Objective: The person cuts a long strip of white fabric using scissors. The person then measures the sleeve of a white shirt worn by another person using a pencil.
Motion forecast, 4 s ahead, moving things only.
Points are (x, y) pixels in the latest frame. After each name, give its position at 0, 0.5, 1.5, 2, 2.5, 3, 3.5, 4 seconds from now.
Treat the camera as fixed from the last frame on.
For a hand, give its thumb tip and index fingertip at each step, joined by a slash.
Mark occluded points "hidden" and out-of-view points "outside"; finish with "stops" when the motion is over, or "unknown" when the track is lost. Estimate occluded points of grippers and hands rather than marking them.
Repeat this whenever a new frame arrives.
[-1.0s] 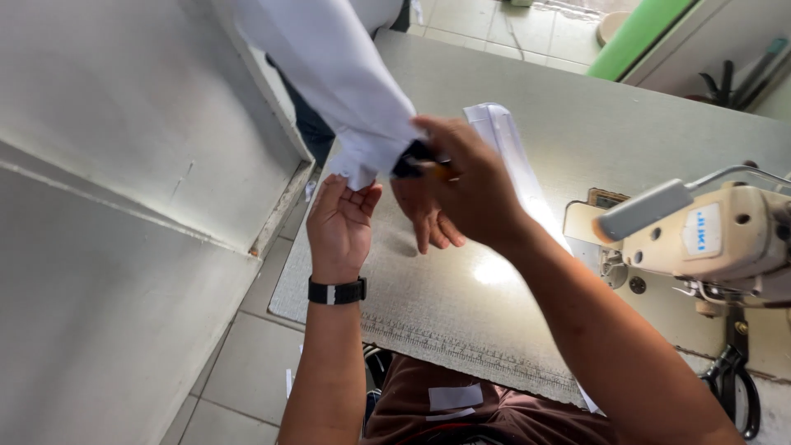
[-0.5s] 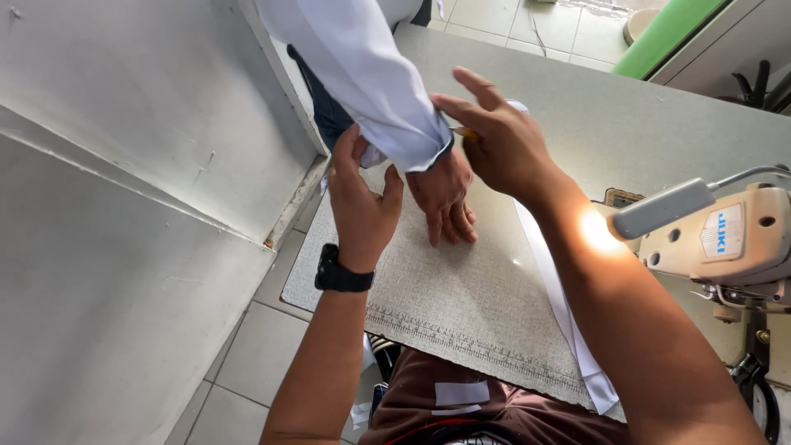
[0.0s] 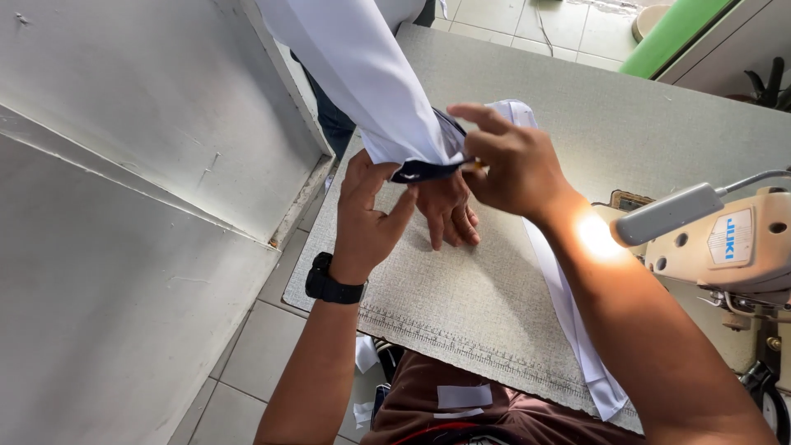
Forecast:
yellow pencil: (475, 164) (454, 165) (477, 181) (480, 158) (498, 147) (523, 138) (533, 133) (532, 136)
white shirt sleeve: (386, 96) (380, 120) (402, 137) (397, 137) (411, 130) (439, 124) (451, 121) (452, 123)
left hand: (412, 190)/(408, 171) (394, 191)/(395, 185) (397, 203)/(391, 208) (385, 190)/(384, 179) (396, 183)/(396, 172) (411, 178)/(412, 168) (424, 180)/(425, 168) (423, 181)/(426, 169)
right hand: (469, 158)/(478, 165) (455, 158)/(442, 144) (476, 166)/(470, 142) (449, 141)/(442, 140) (471, 127)/(463, 117) (501, 120)/(499, 113) (510, 117)/(509, 112) (507, 122)/(507, 114)

